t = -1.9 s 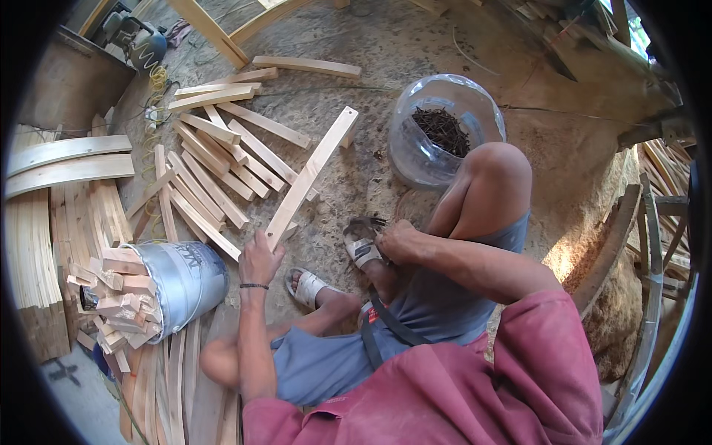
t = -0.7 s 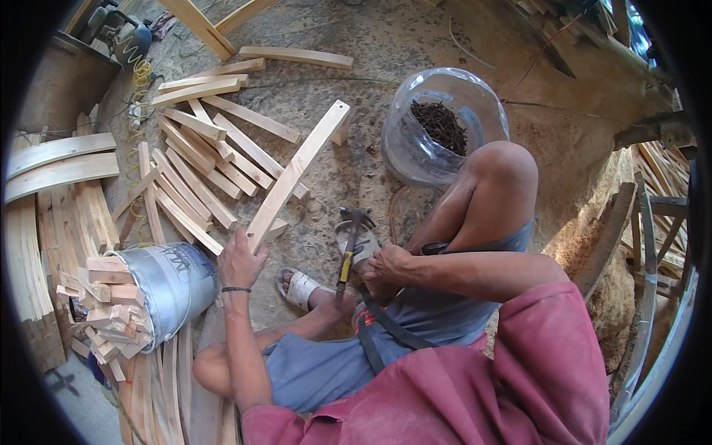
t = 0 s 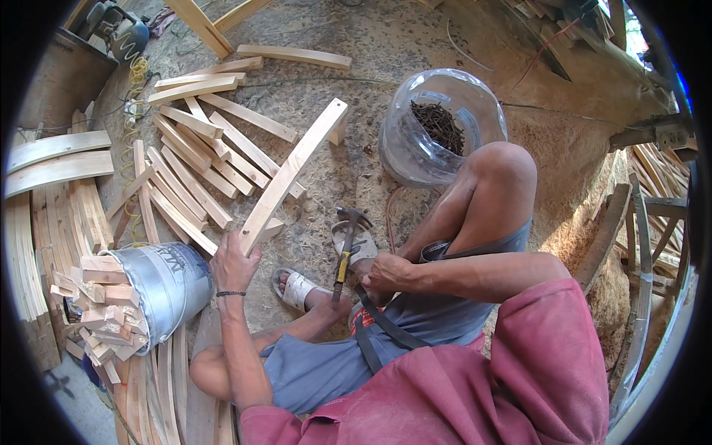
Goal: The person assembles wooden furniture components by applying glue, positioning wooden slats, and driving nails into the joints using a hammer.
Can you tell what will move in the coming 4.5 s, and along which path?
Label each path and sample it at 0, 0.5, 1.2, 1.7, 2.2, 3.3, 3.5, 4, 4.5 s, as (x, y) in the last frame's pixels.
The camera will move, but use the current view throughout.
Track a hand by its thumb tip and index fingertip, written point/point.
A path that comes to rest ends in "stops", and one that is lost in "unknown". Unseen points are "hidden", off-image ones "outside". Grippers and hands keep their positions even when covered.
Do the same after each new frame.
pale wooden slat with drilled end holes: (289, 171) (289, 170) (287, 168) (290, 167) (289, 174) (289, 175) (291, 172) (290, 184) (286, 193)
left hand: (255, 247)/(238, 231) (248, 253)/(233, 236) (249, 249)/(233, 223) (252, 246)/(238, 221) (260, 244)/(242, 219) (263, 240)/(239, 214) (264, 243)/(246, 217) (263, 250)/(245, 223) (261, 261)/(244, 235)
right hand: (375, 287)/(374, 285) (379, 293)/(372, 287) (424, 170)/(423, 172) (425, 104)/(426, 102) (422, 101)/(423, 102) (369, 164)/(360, 157) (321, 201)/(314, 193) (317, 203)/(320, 196) (313, 211)/(314, 202)

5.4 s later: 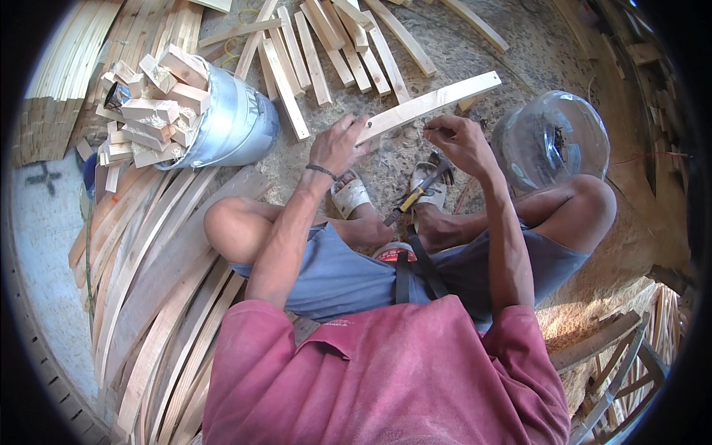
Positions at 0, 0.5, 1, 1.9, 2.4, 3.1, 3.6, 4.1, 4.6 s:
small dark nail: (431, 128) (431, 128) (432, 127) (430, 127) (428, 126) (395, 121) (371, 118) stops
left hand: (368, 147)/(365, 117) (365, 146)/(364, 116) (372, 141)/(371, 112) (369, 143)/(366, 115) (372, 140)/(368, 113) (371, 141)/(371, 112) (376, 139)/(370, 118) (374, 138)/(369, 116) (371, 131)/(368, 113)
right hand: (431, 135)/(430, 128) (432, 136)/(430, 128) (432, 134)/(432, 128) (430, 133)/(429, 126) (429, 135)/(427, 128) (397, 126)/(398, 110) (375, 123)/(374, 112) stops

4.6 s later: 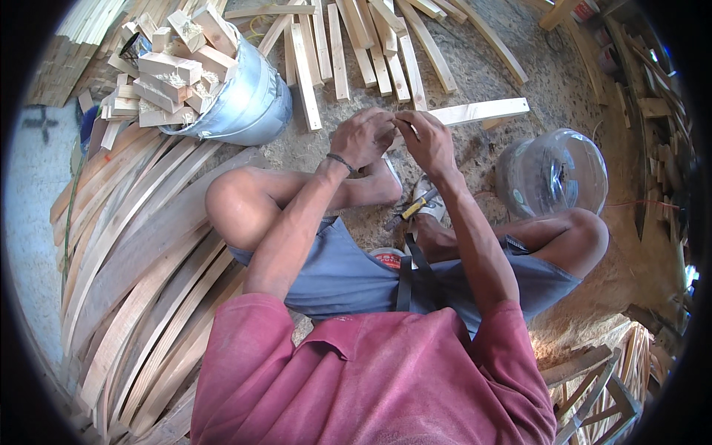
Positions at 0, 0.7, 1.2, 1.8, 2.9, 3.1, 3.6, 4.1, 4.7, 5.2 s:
claw hammer with yellow and black handle: (418, 205) (418, 205) (420, 200) (475, 184) (436, 151) (445, 156) (442, 157) (429, 161) (427, 158) (432, 151)
right hand: (398, 124)/(399, 117) (427, 180)/(440, 173) (427, 188)/(444, 187) (476, 169)/(472, 165) (435, 181)/(443, 154) (436, 184)/(444, 163) (433, 181)/(438, 160) (427, 183)/(432, 169) (428, 176)/(436, 176) (433, 169)/(440, 172)

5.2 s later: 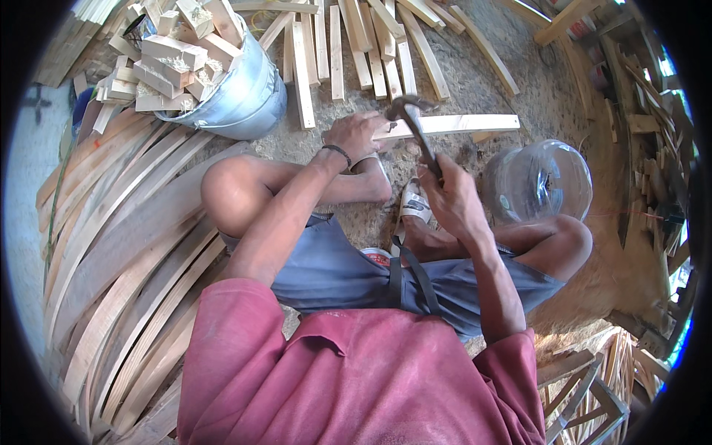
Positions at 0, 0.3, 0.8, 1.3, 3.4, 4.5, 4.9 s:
claw hammer with yellow and black handle: (427, 151) (631, 208) (532, 112) (472, 118) (436, 133) (482, 113) (445, 165)
right hand: (427, 169)/(433, 173) (517, 180)/(517, 163) (487, 129)/(498, 112) (458, 143)/(461, 129) (430, 154)/(439, 160) (460, 141)/(457, 151) (438, 171)/(441, 174)

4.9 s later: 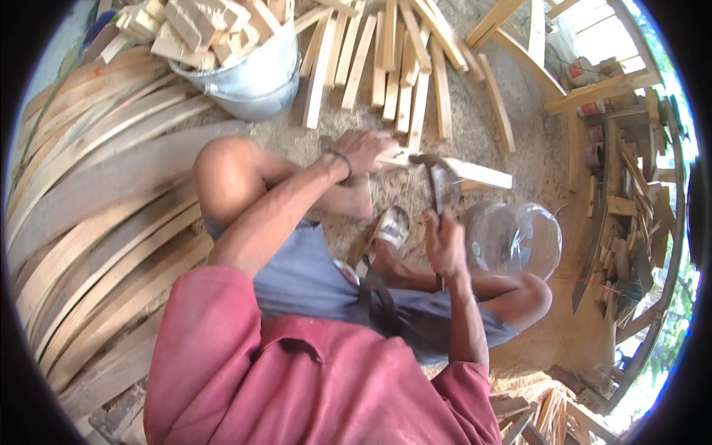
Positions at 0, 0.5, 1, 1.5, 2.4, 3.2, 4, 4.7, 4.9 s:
claw hammer with yellow and black handle: (437, 202) (425, 208) (441, 210) (419, 197) (393, 219) (412, 193) (426, 190) (503, 193) (498, 222)
pale wooden slat with drilled end holes: (449, 167) (447, 167) (447, 167) (442, 163) (440, 161) (442, 164) (442, 165) (438, 159) (437, 162)
left hand: (388, 166)/(390, 148) (388, 166)/(390, 150) (382, 168)/(390, 145) (379, 166)/(387, 137) (371, 160)/(369, 142) (373, 162)/(372, 144) (365, 166)/(367, 144) (358, 158)/(363, 138) (365, 162)/(366, 140)
right hand: (430, 207)/(430, 210) (419, 217)/(422, 225) (433, 227)/(434, 212) (413, 213)/(417, 201) (401, 232)/(403, 228) (412, 205)/(415, 210) (421, 201)/(425, 211) (476, 222)/(458, 205) (451, 230)/(441, 225)

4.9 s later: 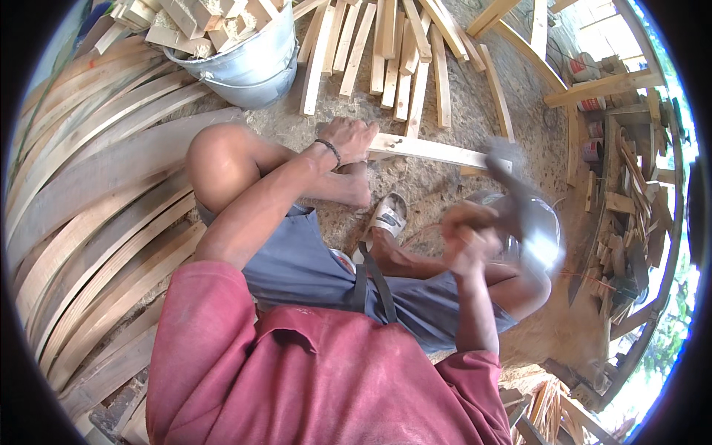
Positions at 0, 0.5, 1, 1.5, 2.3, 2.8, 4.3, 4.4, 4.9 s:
claw hammer with yellow and black handle: (501, 217) (529, 261) (550, 250) (529, 217) (464, 193) (488, 213) (450, 150) (452, 146) (452, 156)
left hand: (365, 150)/(367, 127) (361, 148)/(363, 132) (360, 153)/(360, 133) (361, 157)/(362, 136) (389, 164)/(386, 129) (395, 156)/(398, 133) (392, 168)/(394, 149) stops
right hand: (453, 223)/(442, 216) (463, 231)/(450, 227) (518, 260)/(477, 221) (489, 229)/(464, 210) (468, 205)/(455, 195) (472, 253)/(473, 207) (443, 118)/(453, 143) (438, 113)/(450, 135) (454, 122)/(451, 146)

